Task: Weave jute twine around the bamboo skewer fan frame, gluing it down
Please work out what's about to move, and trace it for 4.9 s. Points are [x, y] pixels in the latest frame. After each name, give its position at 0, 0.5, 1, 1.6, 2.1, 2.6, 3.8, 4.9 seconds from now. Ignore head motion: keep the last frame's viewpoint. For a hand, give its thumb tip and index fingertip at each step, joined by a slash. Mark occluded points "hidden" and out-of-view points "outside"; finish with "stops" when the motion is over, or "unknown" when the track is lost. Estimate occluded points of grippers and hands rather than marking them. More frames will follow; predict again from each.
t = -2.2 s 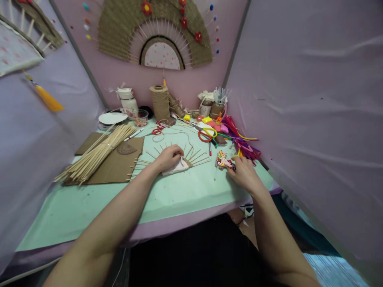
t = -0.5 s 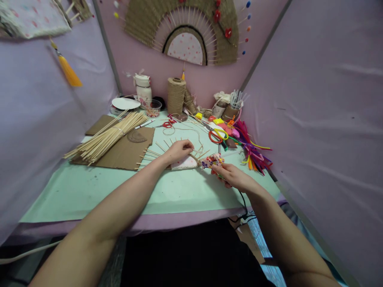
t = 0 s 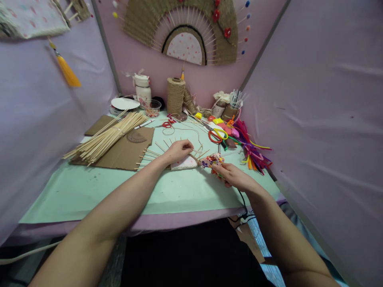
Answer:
floral patterned glue gun: [214, 163] [214, 164] [214, 163] [211, 159] [209, 157] [207, 155] [237, 164] [240, 174]
right hand: [210, 164]/[212, 175] [210, 164]/[213, 175] [210, 163]/[213, 175] [207, 159]/[212, 171] [205, 158]/[211, 168] [203, 156]/[212, 166] [238, 169]/[237, 170] [200, 162]/[199, 164]

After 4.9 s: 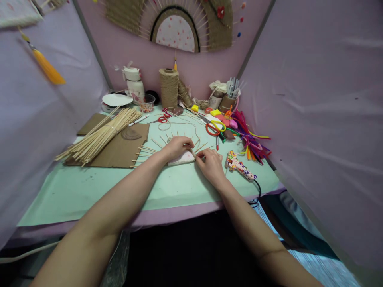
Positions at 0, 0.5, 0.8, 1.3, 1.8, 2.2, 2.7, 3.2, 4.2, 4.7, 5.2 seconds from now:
left hand: [191, 148]/[193, 149] [189, 147]/[192, 150] [187, 147]/[190, 151] [187, 147]/[190, 151] [186, 146]/[190, 150] [185, 146]/[190, 149] [185, 145]/[190, 149] [185, 145]/[190, 149] [185, 147]/[187, 150] [184, 147]/[184, 150] [184, 146]/[184, 149]
right hand: [198, 156]/[197, 158] [197, 158]/[196, 160] [196, 159]/[195, 160] [196, 161]/[193, 158] [201, 160]/[197, 152] [201, 161]/[196, 156] [200, 160]/[195, 155] [197, 161]/[192, 153] [197, 156]/[192, 147] stops

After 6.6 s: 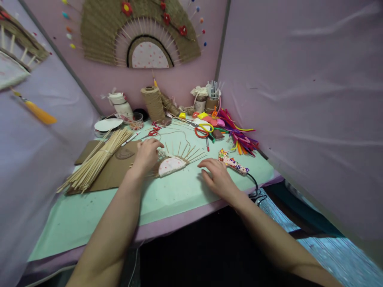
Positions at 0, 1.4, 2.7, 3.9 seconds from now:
strand of jute twine: [171, 155] [180, 158] [168, 157] [169, 158]
left hand: [155, 151]/[164, 149] [172, 159]/[180, 151] [162, 152]/[164, 153] [162, 158]/[165, 161]
right hand: [204, 170]/[197, 167] [191, 167]/[186, 163] [175, 173]/[174, 160] [175, 173]/[174, 160]

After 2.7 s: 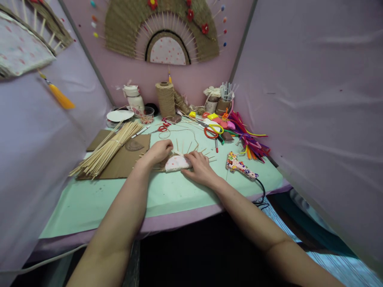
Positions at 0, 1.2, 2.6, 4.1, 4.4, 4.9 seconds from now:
floral patterned glue gun: [239, 166] [239, 166] hidden [189, 155] stops
strand of jute twine: [177, 153] [178, 154] [184, 155] stops
left hand: [171, 147]/[173, 149] [171, 153]/[173, 157] [180, 152]/[180, 153] stops
right hand: [183, 170]/[183, 157] [183, 169]/[183, 157] [219, 158]/[216, 149] [191, 158]/[196, 165] [192, 157]/[198, 164] [192, 156]/[200, 164]

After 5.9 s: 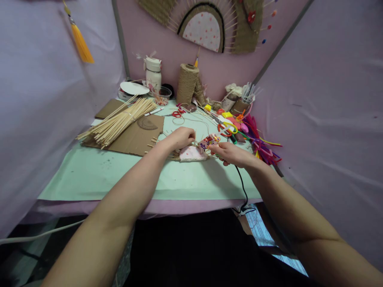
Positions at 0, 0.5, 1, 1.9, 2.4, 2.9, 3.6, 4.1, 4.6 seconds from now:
floral patterned glue gun: [209, 143] [209, 142] [208, 142] [202, 140] [199, 140] [247, 156] [252, 168] stops
left hand: [192, 140]/[193, 141] [192, 141]/[193, 141] [190, 140]/[192, 141] [189, 139]/[190, 140] [185, 139]/[189, 140] [186, 139]/[188, 140] [188, 144]/[187, 144] [179, 145]/[185, 146] [178, 148]/[180, 148]
right hand: [207, 146]/[212, 155] [207, 146]/[213, 155] [206, 145]/[211, 155] [200, 143]/[205, 153] [197, 144]/[206, 153] [246, 159]/[245, 161] [201, 151]/[199, 143] [200, 152]/[198, 148] [200, 152]/[197, 149]

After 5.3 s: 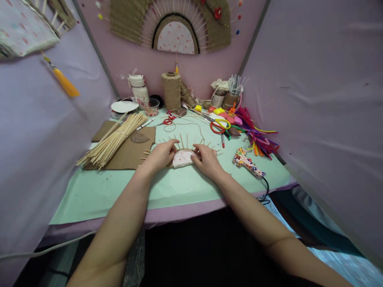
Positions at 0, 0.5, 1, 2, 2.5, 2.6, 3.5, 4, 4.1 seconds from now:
right hand: [194, 156]/[192, 147] [195, 155]/[192, 144] [194, 156]/[191, 145] [191, 153]/[183, 142] [189, 151]/[181, 142] [188, 151]/[181, 144] [197, 152]/[190, 145] [193, 152]/[184, 144] [192, 151]/[183, 143]

